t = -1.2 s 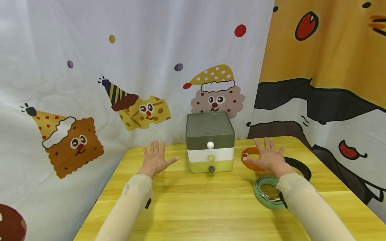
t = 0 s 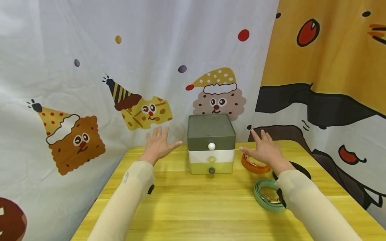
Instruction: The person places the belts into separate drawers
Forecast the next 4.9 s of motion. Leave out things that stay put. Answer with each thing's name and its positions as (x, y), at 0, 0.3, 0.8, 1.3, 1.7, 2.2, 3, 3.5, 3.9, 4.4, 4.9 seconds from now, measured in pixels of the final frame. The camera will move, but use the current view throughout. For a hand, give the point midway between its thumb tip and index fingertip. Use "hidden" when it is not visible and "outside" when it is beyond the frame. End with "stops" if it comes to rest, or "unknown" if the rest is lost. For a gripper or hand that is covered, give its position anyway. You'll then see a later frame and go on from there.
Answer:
left hand: (175, 133) (177, 129) (180, 124) (185, 120) (187, 117) (188, 118) (190, 123) (190, 128) (191, 129) stops
right hand: (249, 139) (246, 134) (244, 126) (241, 122) (237, 120) (229, 126) (222, 136) (218, 142) (215, 146) stops

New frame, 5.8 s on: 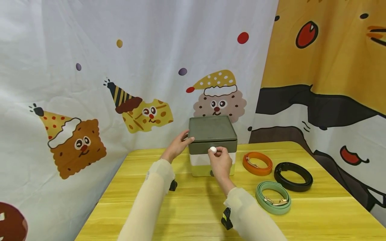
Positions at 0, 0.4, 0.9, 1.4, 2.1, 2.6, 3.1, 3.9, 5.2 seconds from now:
dark gray-green drawer with white knob: (213, 147) (213, 150) (214, 154) (215, 158) (215, 162) stops
right hand: (213, 150) (214, 153) (215, 157) (216, 161) (215, 166) (215, 169) (215, 169) (218, 171) (255, 170)

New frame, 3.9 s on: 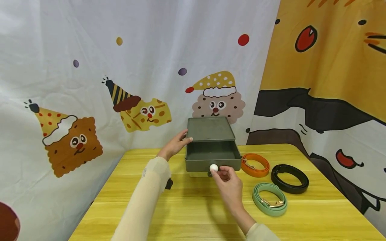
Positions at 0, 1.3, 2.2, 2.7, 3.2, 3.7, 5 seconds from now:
right hand: (216, 171) (253, 172) (276, 180) (283, 191) (283, 197) (282, 205) (279, 207)

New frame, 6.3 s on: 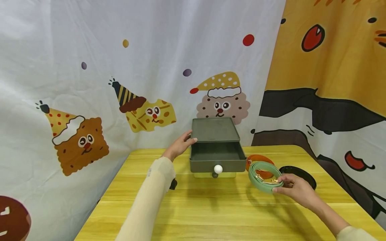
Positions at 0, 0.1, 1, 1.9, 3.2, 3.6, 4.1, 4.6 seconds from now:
coiled mint green belt: (266, 177) (266, 175) (269, 149) (257, 139) (224, 148) (221, 149) (218, 152) (217, 152)
right hand: (277, 188) (277, 186) (280, 160) (267, 149) (234, 152) (231, 153) (227, 155) (225, 154)

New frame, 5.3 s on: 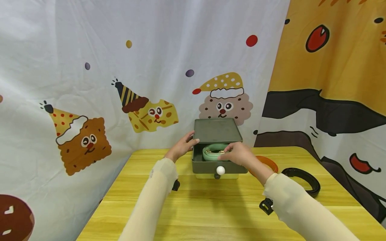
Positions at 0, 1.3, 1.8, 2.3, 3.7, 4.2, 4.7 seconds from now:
right hand: (223, 157) (224, 143) (228, 144) (229, 151) (222, 172) (221, 169) (220, 165)

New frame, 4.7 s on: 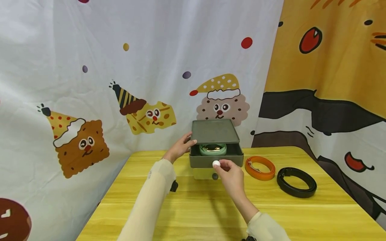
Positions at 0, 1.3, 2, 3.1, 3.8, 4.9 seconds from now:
dark gray-green drawer with white knob: (217, 161) (216, 153) (216, 151) stops
white drawer with yellow knob: (206, 169) (206, 169) (206, 169) (206, 169) (212, 160) (212, 161)
right hand: (218, 165) (217, 156) (217, 154) (218, 159) (215, 165) (216, 167)

